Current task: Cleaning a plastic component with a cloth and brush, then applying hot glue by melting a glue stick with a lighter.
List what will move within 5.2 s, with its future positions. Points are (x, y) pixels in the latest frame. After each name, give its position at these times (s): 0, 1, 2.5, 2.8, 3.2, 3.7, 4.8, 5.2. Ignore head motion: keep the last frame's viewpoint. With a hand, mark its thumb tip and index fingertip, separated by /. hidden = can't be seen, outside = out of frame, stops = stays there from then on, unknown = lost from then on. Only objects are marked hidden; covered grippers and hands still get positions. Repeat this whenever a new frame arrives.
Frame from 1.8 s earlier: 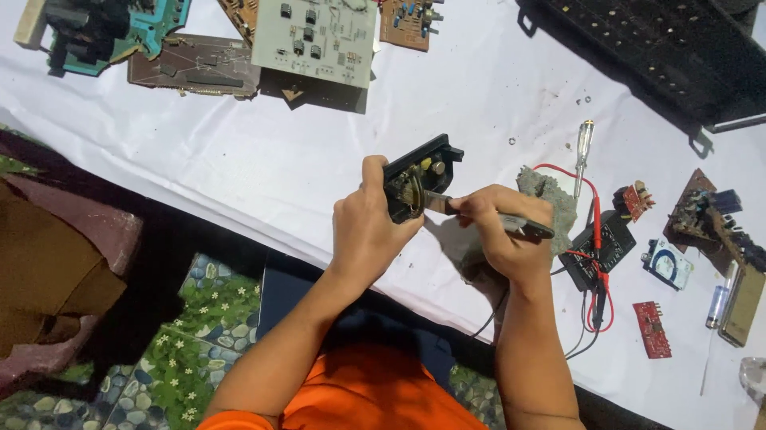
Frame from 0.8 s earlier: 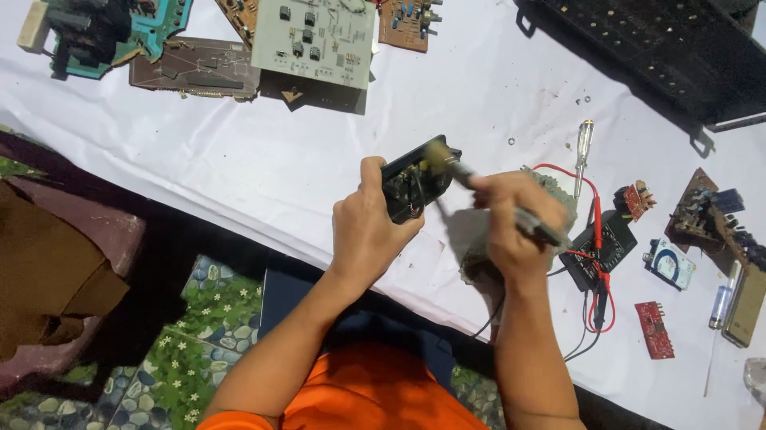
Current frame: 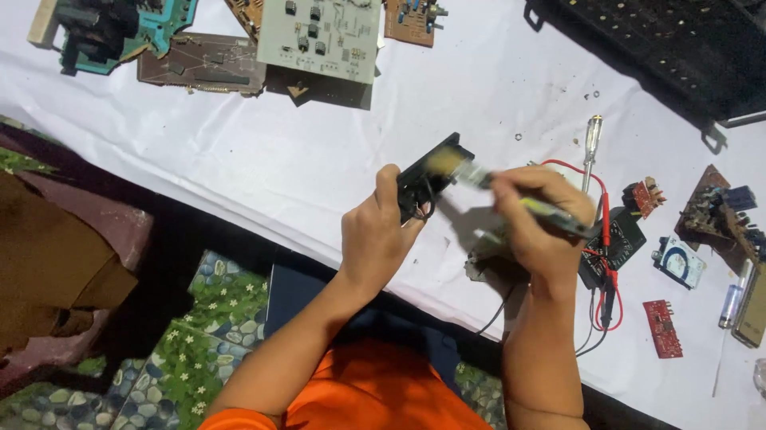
paintbrush with black and yellow handle: (512, 195) (510, 200) (494, 195) (487, 197) (481, 202) (483, 198) (480, 204) (493, 195)
left hand: (419, 212)/(399, 176) (413, 218)/(393, 188) (415, 221)/(397, 172) stops
right hand: (497, 187)/(500, 180) (490, 184)/(486, 200) (485, 179)/(477, 192) (468, 186)/(464, 204) (454, 189)/(453, 205) (466, 181)/(467, 197) (459, 187)/(460, 204) (476, 172)/(477, 194)

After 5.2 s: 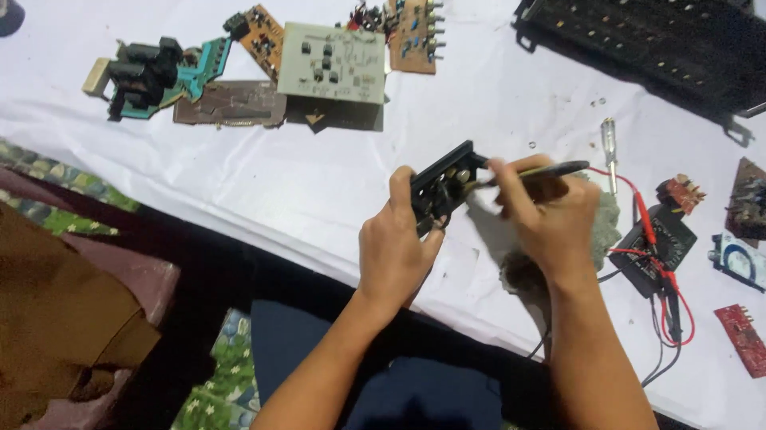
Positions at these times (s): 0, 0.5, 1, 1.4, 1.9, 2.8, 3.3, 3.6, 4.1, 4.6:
black plastic housing with wires: (443, 184) (443, 185) (440, 178) (453, 176) (453, 170) (451, 167) (452, 167) (451, 167) (451, 189) (452, 188)
paintbrush with black and yellow handle: (517, 178) (516, 177) (519, 181) (592, 196) (503, 193) (512, 190) (510, 191) (510, 179) (530, 178) (533, 179)
left hand: (435, 226)/(413, 176) (433, 227)/(412, 179) (434, 181)/(406, 188) (428, 178)/(404, 192) (427, 175)/(417, 195) (425, 171)/(420, 196) (429, 172)/(423, 194) (428, 171)/(421, 194) (418, 183)/(412, 206) (415, 187)/(409, 211)
right hand: (495, 157)/(500, 181) (493, 161)/(501, 184) (489, 169)/(494, 185) (580, 173)/(570, 193) (474, 179)/(483, 194) (479, 175)/(480, 190) (471, 185)/(473, 200) (485, 167)/(490, 177) (500, 165)/(499, 181) (503, 165)/(500, 186)

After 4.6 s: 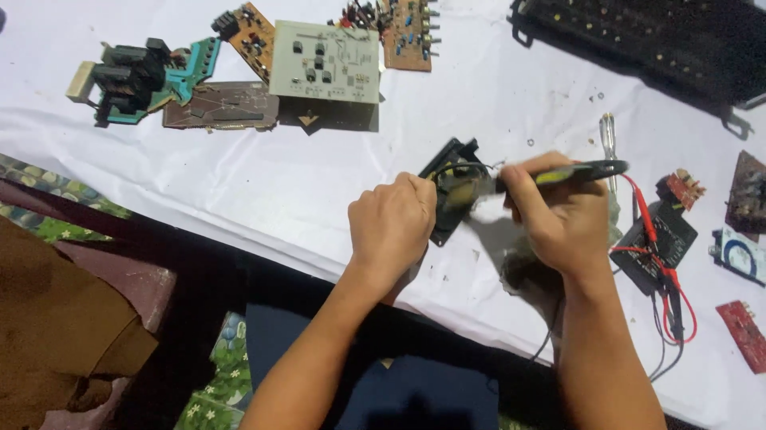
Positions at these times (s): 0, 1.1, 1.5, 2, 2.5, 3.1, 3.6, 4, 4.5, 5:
paintbrush with black and yellow handle: (535, 180) (518, 201) (529, 195) (529, 196) (530, 192) (527, 201) (535, 188) (533, 176) (527, 184) (537, 179)
right hand: (504, 167)/(501, 188) (486, 192)/(489, 207) (498, 185)/(496, 201) (502, 188)/(501, 194) (501, 184)/(502, 190) (502, 198)/(497, 206) (515, 186)/(512, 197) (512, 163)/(514, 178) (506, 174)/(505, 184) (515, 170)/(514, 180)

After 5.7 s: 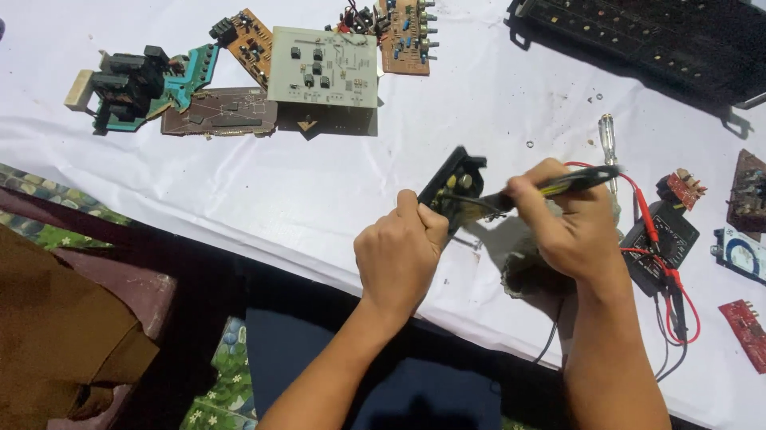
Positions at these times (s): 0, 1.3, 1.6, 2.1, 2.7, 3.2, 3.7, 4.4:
black plastic housing with wires: (451, 193) (465, 185) (476, 189) (467, 184) (458, 184) stops
paintbrush with black and yellow handle: (536, 191) (536, 190) (538, 190) (563, 173) (531, 189) (528, 185) (543, 172) (557, 173)
left hand: (418, 209)/(415, 221) (437, 202)/(430, 209) (500, 227)/(436, 183) (455, 208)/(434, 194) (452, 210)/(426, 195) (452, 208)/(425, 198) stops
right hand: (511, 180)/(510, 193) (515, 175)/(513, 201) (513, 174)/(510, 199) (549, 151)/(532, 164) (501, 174)/(498, 191) (499, 170)/(494, 183) (521, 152)/(518, 167) (533, 154)/(527, 171)

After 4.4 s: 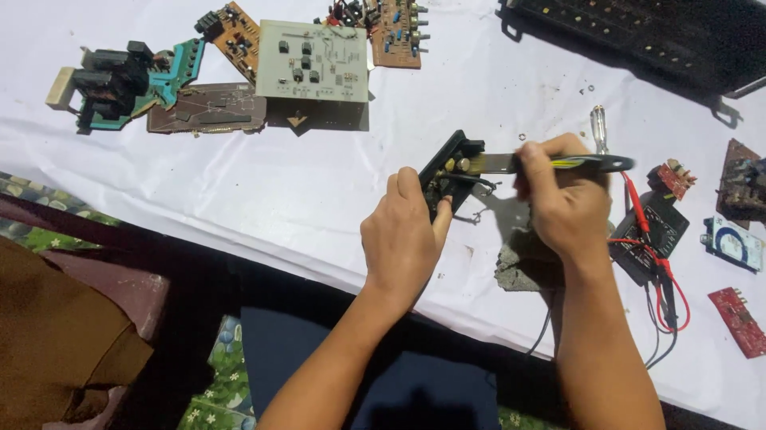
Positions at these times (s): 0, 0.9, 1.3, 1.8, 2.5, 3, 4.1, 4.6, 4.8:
paintbrush with black and yellow handle: (548, 164) (532, 177) (521, 182) (515, 184) (518, 178) (520, 178) (500, 188) (511, 179) (525, 170)
left hand: (444, 201)/(418, 195) (438, 188)/(422, 196) (438, 189)/(426, 195) (442, 190)/(426, 191) (442, 206)/(414, 190) (457, 224)/(414, 196) (443, 228)/(410, 193) (450, 216)/(411, 195) (449, 215)/(412, 198)
right hand: (524, 144)/(518, 162) (506, 163)/(508, 194) (498, 166)/(495, 189) (489, 169)/(489, 193) (505, 160)/(494, 173) (501, 159)/(496, 179) (473, 179)/(474, 198) (491, 165)/(491, 178) (508, 153)/(502, 170)

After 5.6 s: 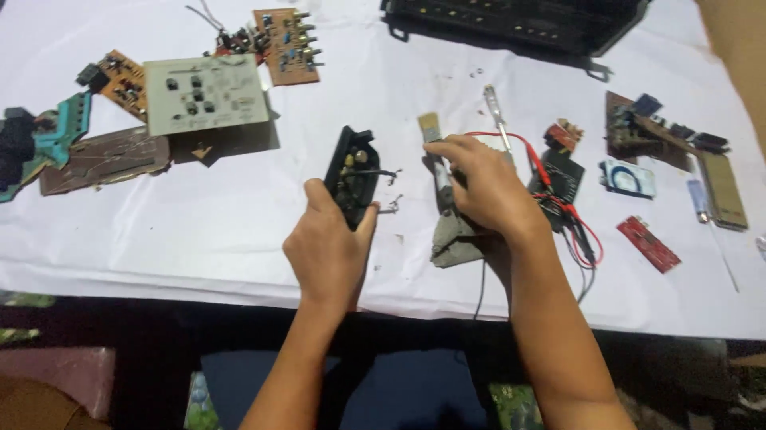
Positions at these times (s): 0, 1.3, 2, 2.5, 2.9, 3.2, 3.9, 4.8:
black plastic housing with wires: (352, 177) (359, 176) (332, 170) (310, 165) (310, 165) (310, 165) (310, 165) (324, 185)
blue-handled screwdriver: (709, 231) (717, 227) hidden hidden hidden hidden (482, 187) (423, 177)
left hand: (375, 210)/(327, 197) (380, 201)/(324, 175) (360, 225)/(285, 183) (340, 282)/(313, 255) (329, 289)/(319, 277) (316, 284)/(305, 273) (352, 240)/(262, 204) (356, 213)/(261, 166)
right hand: (454, 179)/(425, 149) (680, 178)/(705, 176) (699, 204)/(715, 219) (690, 210)/(705, 227) (699, 218)/(698, 238) unknown

